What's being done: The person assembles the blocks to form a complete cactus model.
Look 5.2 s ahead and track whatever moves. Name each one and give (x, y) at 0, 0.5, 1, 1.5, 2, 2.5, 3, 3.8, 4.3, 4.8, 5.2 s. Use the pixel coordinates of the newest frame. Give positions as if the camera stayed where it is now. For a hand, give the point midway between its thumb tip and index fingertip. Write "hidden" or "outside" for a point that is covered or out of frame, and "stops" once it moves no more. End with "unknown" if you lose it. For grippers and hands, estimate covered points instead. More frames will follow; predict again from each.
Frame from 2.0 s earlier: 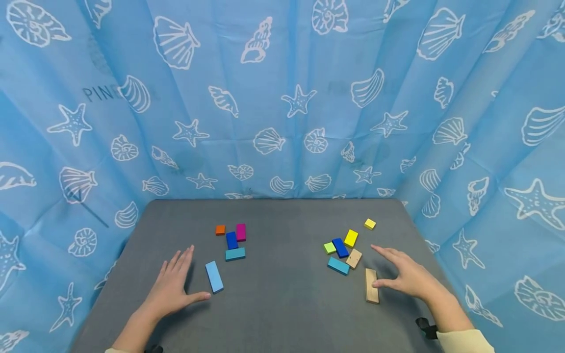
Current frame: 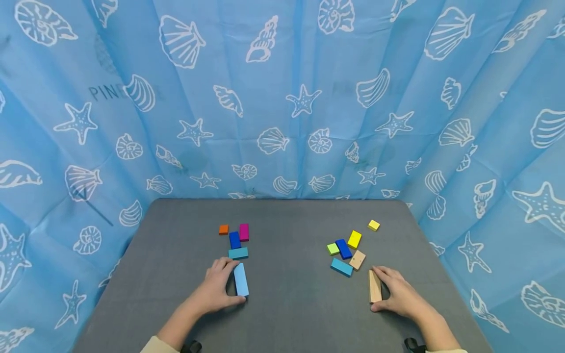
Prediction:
long light blue block: (241, 280) (260, 288) (278, 296) (287, 300) stops
long natural wood block: (375, 287) (375, 287) (375, 287) (375, 287) (375, 287) (364, 273) (339, 264) (311, 257) (294, 261) (288, 266) (286, 267)
left hand: (249, 279) (268, 287) (287, 297) (295, 301) stops
right hand: (376, 288) (376, 289) (376, 289) (377, 288) (376, 288) (366, 273) (342, 264) (314, 258) (297, 261) (291, 265) (288, 266)

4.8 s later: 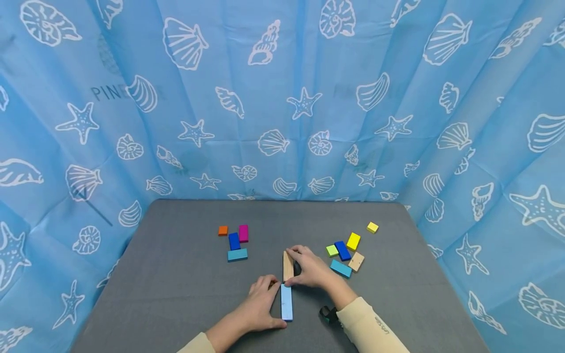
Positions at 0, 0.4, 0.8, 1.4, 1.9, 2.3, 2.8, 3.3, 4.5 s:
left hand: (292, 303) (292, 303) (293, 303) (293, 291) (297, 292) stops
right hand: (291, 266) (287, 267) (287, 266) (292, 257) (312, 249) (334, 240) (353, 232) (371, 229) (382, 227)

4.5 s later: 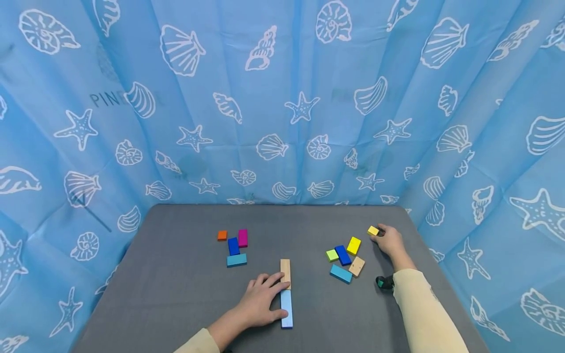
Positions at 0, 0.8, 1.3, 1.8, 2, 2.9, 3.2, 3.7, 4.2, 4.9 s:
small yellow square block: (373, 230) (371, 228) (355, 229) (338, 231) (330, 232) (298, 240) (290, 244) (286, 250) stops
right hand: (382, 231) (378, 229) (362, 231) (344, 233) (336, 234) (303, 241) (295, 245) (291, 251) (290, 254) (298, 244)

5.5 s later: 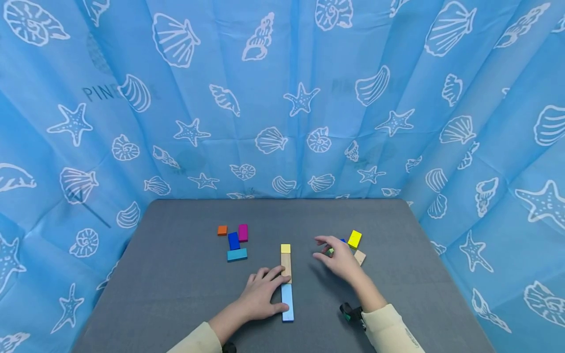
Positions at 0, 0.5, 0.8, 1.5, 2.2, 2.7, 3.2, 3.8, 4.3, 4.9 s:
teal rectangular block: (345, 267) (345, 267) (341, 266) (337, 262) (315, 256) (304, 258) stops
right hand: (320, 248) (338, 257) (344, 265) (340, 263) (318, 257) (307, 259) (303, 260) (309, 254) (325, 251) (343, 251)

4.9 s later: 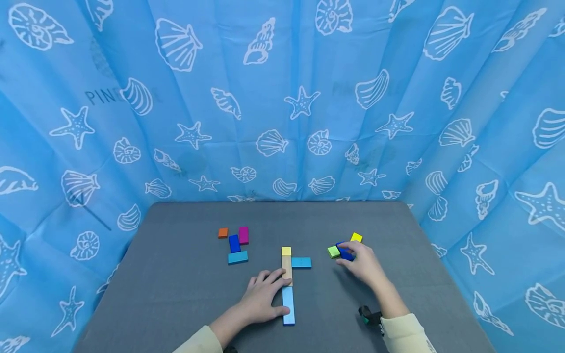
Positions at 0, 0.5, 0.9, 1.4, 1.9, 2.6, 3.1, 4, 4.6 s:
short natural wood block: (359, 261) (359, 261) (358, 261) (359, 262) (353, 252) (327, 242) (313, 242) (306, 247) (306, 248)
right hand: (344, 254) (358, 254) (361, 259) (363, 262) (357, 252) (330, 241) (317, 243) (311, 247) (310, 247)

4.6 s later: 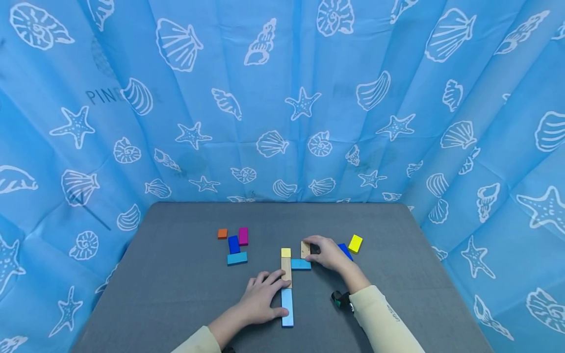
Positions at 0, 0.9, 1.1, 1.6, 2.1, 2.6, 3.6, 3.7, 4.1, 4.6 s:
yellow rectangular block: (355, 243) (355, 243) (355, 243) (355, 243) (355, 243) (356, 238) (332, 228) (329, 227) (317, 226) (307, 231)
right hand: (310, 249) (345, 239) (354, 239) (362, 241) (359, 243) (361, 238) (337, 227) (334, 227) (322, 227) (313, 230)

